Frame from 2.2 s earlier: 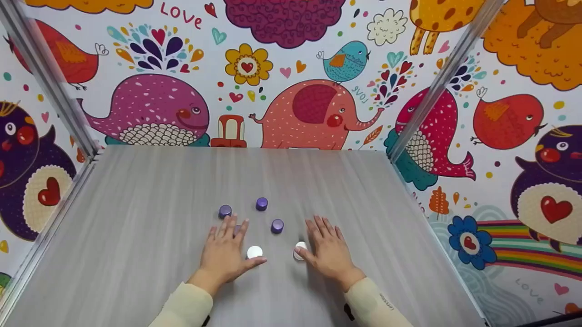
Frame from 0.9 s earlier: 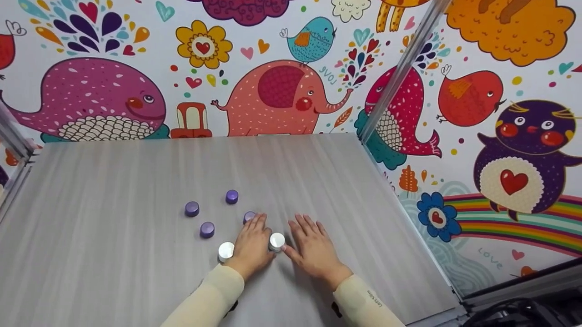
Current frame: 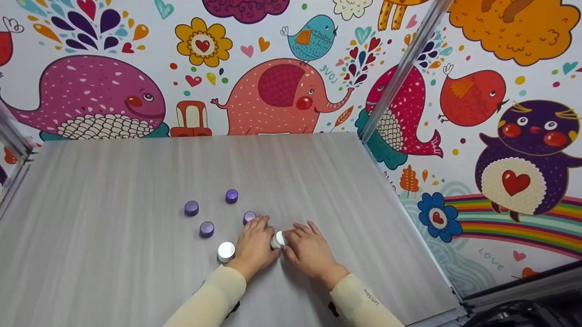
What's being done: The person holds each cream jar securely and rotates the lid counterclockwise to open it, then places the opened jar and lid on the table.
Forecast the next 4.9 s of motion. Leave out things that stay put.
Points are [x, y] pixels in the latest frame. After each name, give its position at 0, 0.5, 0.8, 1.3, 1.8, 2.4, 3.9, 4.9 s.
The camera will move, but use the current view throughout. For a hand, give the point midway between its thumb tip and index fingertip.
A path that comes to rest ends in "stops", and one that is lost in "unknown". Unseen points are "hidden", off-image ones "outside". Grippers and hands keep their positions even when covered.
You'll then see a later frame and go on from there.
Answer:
white cream jar: [276, 243] [276, 244] [274, 243] [270, 243] [270, 242] [267, 243] stops
white jar lid: [281, 238] [280, 239] [279, 240] [275, 240] [274, 239] [271, 240] stops
left hand: [274, 246] [274, 247] [273, 248] [269, 248] [269, 249] [265, 251] stops
right hand: [284, 244] [282, 242] [280, 244] [276, 245] [273, 243] [270, 246] [269, 242] [268, 240]

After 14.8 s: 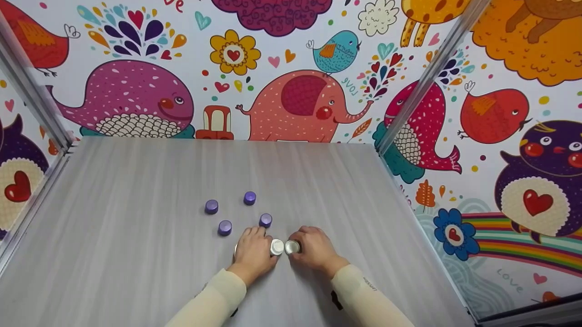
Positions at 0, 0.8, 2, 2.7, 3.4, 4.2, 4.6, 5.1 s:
left hand: [271, 254] [270, 254] [262, 227] [264, 226] [264, 227] stops
right hand: [292, 252] [292, 252] [291, 251] [291, 251] [291, 251] [291, 251] [292, 250] [285, 235]

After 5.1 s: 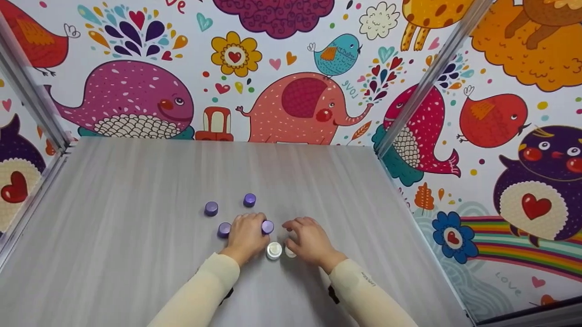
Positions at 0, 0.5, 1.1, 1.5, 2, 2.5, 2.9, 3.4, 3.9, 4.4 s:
right hand: [285, 237] [274, 232] stops

